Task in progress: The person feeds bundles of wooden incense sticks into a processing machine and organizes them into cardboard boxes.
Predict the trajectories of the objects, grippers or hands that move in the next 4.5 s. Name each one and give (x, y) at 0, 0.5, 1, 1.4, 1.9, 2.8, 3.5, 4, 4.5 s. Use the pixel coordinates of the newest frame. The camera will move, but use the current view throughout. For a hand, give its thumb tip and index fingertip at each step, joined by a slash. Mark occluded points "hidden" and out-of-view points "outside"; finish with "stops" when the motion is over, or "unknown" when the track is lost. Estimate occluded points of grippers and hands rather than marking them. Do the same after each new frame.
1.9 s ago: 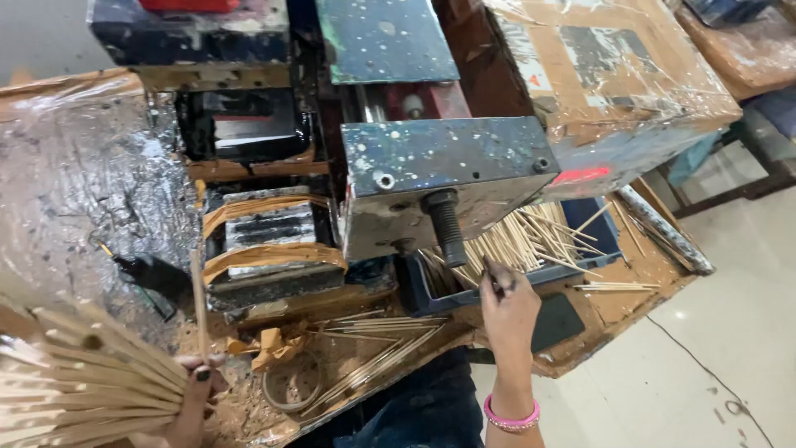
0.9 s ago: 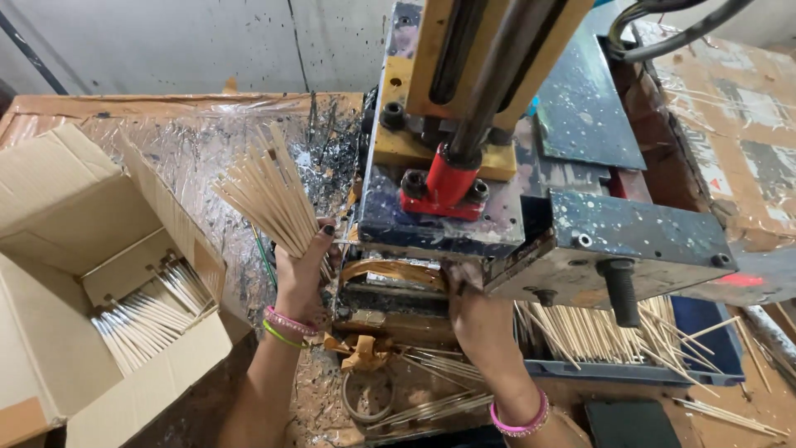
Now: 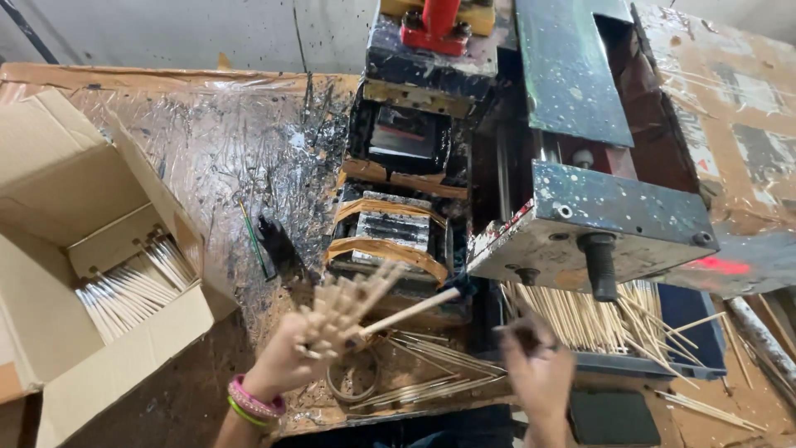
bundle of wooden sticks: (338, 314) (261, 164) (277, 171) (257, 245) (352, 340) (277, 163) (234, 259) (260, 217) (273, 165)
thin wooden stick: (408, 312) (371, 218) (388, 248) (403, 275) hidden hidden hidden hidden hidden
thin wooden stick: hidden hidden hidden (305, 215) (428, 336) hidden hidden hidden hidden
thin wooden stick: hidden hidden hidden hidden hidden hidden (300, 237) (370, 274) (383, 217)
left hand: (345, 337)/(353, 321) (313, 209)/(319, 202) (324, 213)/(329, 206) (303, 276)/(302, 262) (344, 342)/(369, 317) (324, 205)/(328, 196) (291, 291)/(289, 284) (305, 259)/(309, 248) (322, 206)/(324, 192)
right hand: (506, 329)/(510, 313) (441, 254)/(412, 221) (442, 256)/(443, 248) (490, 297)/(486, 293) (465, 334)/(465, 310) (446, 244)/(456, 236) (580, 328)/(591, 316) (429, 294)/(424, 281) (452, 247)/(442, 222)

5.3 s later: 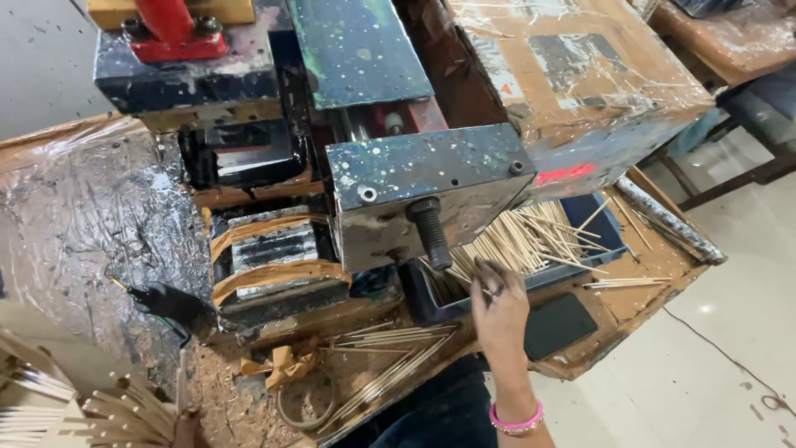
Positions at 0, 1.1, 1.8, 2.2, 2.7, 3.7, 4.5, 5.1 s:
bundle of wooden sticks: hidden (98, 263) (95, 417) (199, 345) (92, 251) (118, 397) (65, 256) (82, 294)
thin wooden stick: hidden hidden (180, 341) (314, 336) (245, 255) hidden hidden hidden
thin wooden stick: hidden hidden hidden hidden hidden (208, 343) (236, 263) (247, 263)
right hand: (472, 278)/(476, 260) (332, 255)/(329, 235) (459, 270)/(466, 253) (360, 321)/(351, 313) (318, 251)/(294, 236) (451, 272)/(453, 253) (320, 265)/(321, 262) (337, 261)/(299, 245)

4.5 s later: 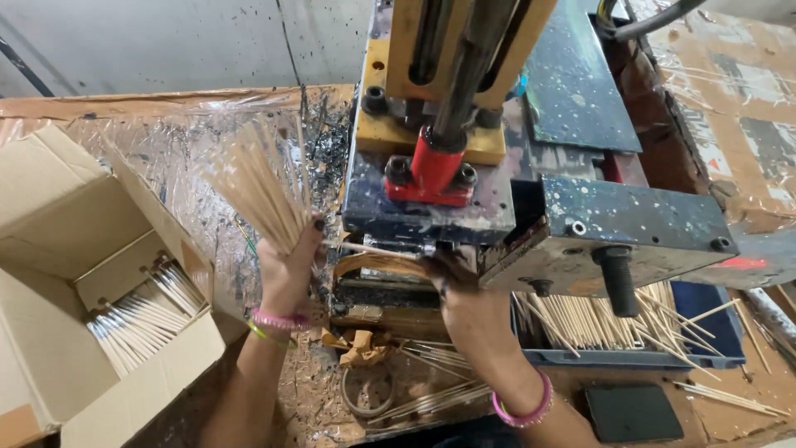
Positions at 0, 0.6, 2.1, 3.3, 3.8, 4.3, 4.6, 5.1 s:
bundle of wooden sticks: (264, 193) (259, 227) (265, 209) (261, 226) (280, 197) (273, 304) (255, 349) (263, 227)
thin wooden stick: hidden hidden hidden (372, 276) (377, 246) (413, 316) hidden hidden
thin wooden stick: hidden hidden hidden hidden hidden (316, 320) (331, 375) (331, 375)
thin wooden stick: hidden hidden hidden hidden hidden hidden (304, 314) (372, 266)
left hand: (318, 229)/(322, 233) (322, 241)/(327, 240) (324, 231)/(327, 236) (312, 269)/(316, 261) (329, 236)/(330, 236) (277, 342)/(267, 338) (290, 373)/(293, 372) (313, 260)/(320, 256)
right hand: (440, 282)/(438, 279) (459, 285)/(435, 257) (457, 284)/(456, 272) (442, 298)/(430, 287) (456, 280)/(444, 255) (493, 326)/(493, 308) (549, 350)/(556, 326) (437, 298)/(422, 279)

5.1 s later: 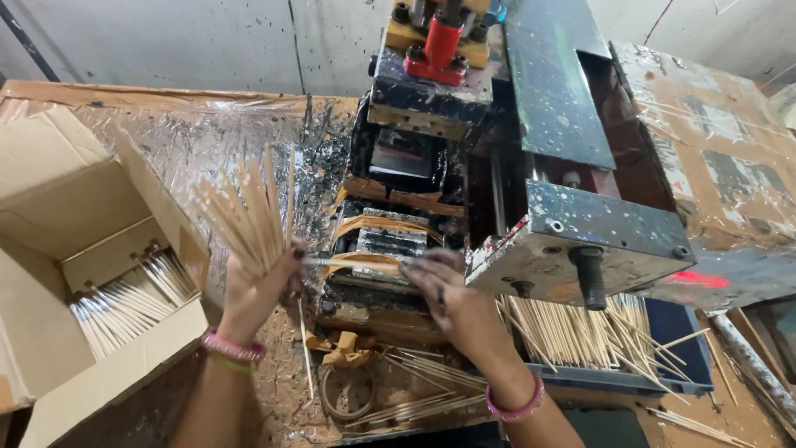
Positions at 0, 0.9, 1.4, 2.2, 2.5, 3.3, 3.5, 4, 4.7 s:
bundle of wooden sticks: (249, 221) (251, 229) (256, 320) (271, 200) (272, 207) (279, 335) (350, 344) (271, 205) (256, 326)
thin wooden stick: (354, 264) (362, 245) hidden hidden hidden hidden hidden hidden hidden
thin wooden stick: hidden hidden (345, 313) (369, 249) hidden hidden hidden hidden hidden
thin wooden stick: hidden hidden hidden hidden hidden (365, 326) (412, 354) (369, 253) (402, 311)
left hand: (297, 257)/(304, 253) (303, 248)/(311, 239) (303, 355)/(301, 351) (314, 236)/(321, 230) (313, 238)/(320, 237) (309, 353)/(316, 348) (337, 365)/(350, 349) (314, 235)/(323, 234) (265, 337)/(264, 328)
right hand: (417, 296)/(403, 277) (430, 267)/(432, 258) (499, 340)/(507, 324) (431, 286)/(419, 259) (431, 284)/(433, 279) (500, 355)/(509, 345) (443, 356)/(440, 345) (430, 277)/(421, 257) (475, 326)/(475, 310)

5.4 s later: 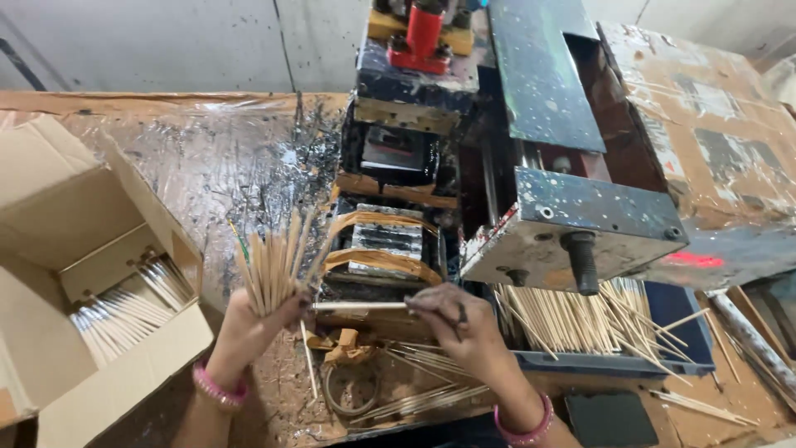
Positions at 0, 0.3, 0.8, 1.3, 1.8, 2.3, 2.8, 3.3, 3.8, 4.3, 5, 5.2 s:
bundle of wooden sticks: (271, 264) (262, 184) (263, 200) (204, 313) (265, 246) (265, 191) (247, 225) (316, 345) (251, 200) (274, 192) (255, 328) (378, 360)
thin wooden stick: (358, 305) (360, 234) hidden hidden hidden hidden hidden hidden hidden hidden hidden hidden
thin wooden stick: hidden hidden hidden (283, 293) (370, 300) (373, 237) (359, 244) hidden hidden hidden hidden hidden
thin wooden stick: hidden hidden hidden hidden hidden hidden hidden (374, 340) (350, 246) hidden hidden hidden
thin wooden stick: hidden hidden hidden hidden hidden hidden hidden hidden hidden hidden (320, 317) (426, 368)
left hand: (298, 299)/(306, 298) (308, 215)/(313, 221) (307, 227)/(314, 239) (263, 335)/(267, 333) (302, 281)/(311, 277) (311, 221)/(317, 217) (289, 246)/(299, 244) (320, 363)/(325, 357) (298, 233)/(307, 236) (317, 217)/(327, 216) (285, 339)/(290, 338) (358, 372)/(376, 355)
right hand: (422, 312)/(414, 301) (432, 266)/(416, 244) (425, 256)/(433, 257) (545, 344)/(550, 331) (439, 315)/(429, 301) (438, 266)/(428, 243) (429, 271)/(432, 262) (485, 352)/(491, 338) (426, 277)/(398, 253) (431, 268)/(432, 256) (523, 330)/(532, 313) (447, 362)/(444, 334)

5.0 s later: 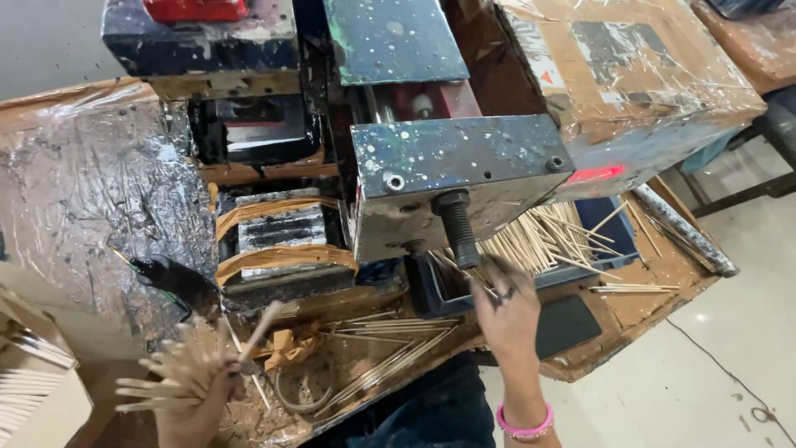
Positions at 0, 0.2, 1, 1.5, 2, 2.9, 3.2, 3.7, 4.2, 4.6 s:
bundle of wooden sticks: (184, 370) (329, 358) (144, 219) (182, 303) (276, 399) (133, 230) (130, 233) (139, 370) (136, 302) (149, 364)
thin wooden stick: (259, 331) (378, 351) (331, 305) (302, 277) hidden hidden hidden hidden hidden hidden
thin wooden stick: hidden hidden hidden hidden (323, 343) (286, 262) (271, 231) hidden hidden hidden
thin wooden stick: hidden hidden hidden hidden hidden (151, 186) (149, 192) (229, 319) (322, 352) (288, 365)
left hand: (225, 368)/(231, 365) (311, 377)/(325, 354) (209, 236)/(225, 228) (216, 308)/(226, 301) (273, 395)/(272, 379) (203, 234)/(215, 221) (195, 237)/(207, 225) (214, 362)/(214, 358) (220, 319)/(230, 312) (189, 360)/(193, 351)
right hand: (468, 280)/(473, 260) (396, 340)/(387, 313) (355, 245)/(341, 229) (389, 279)/(379, 261) (390, 328)/(390, 298) (356, 255)/(347, 238) (349, 239)/(360, 238) (460, 283)/(474, 267) (358, 331)/(350, 322) (325, 368)/(322, 347)

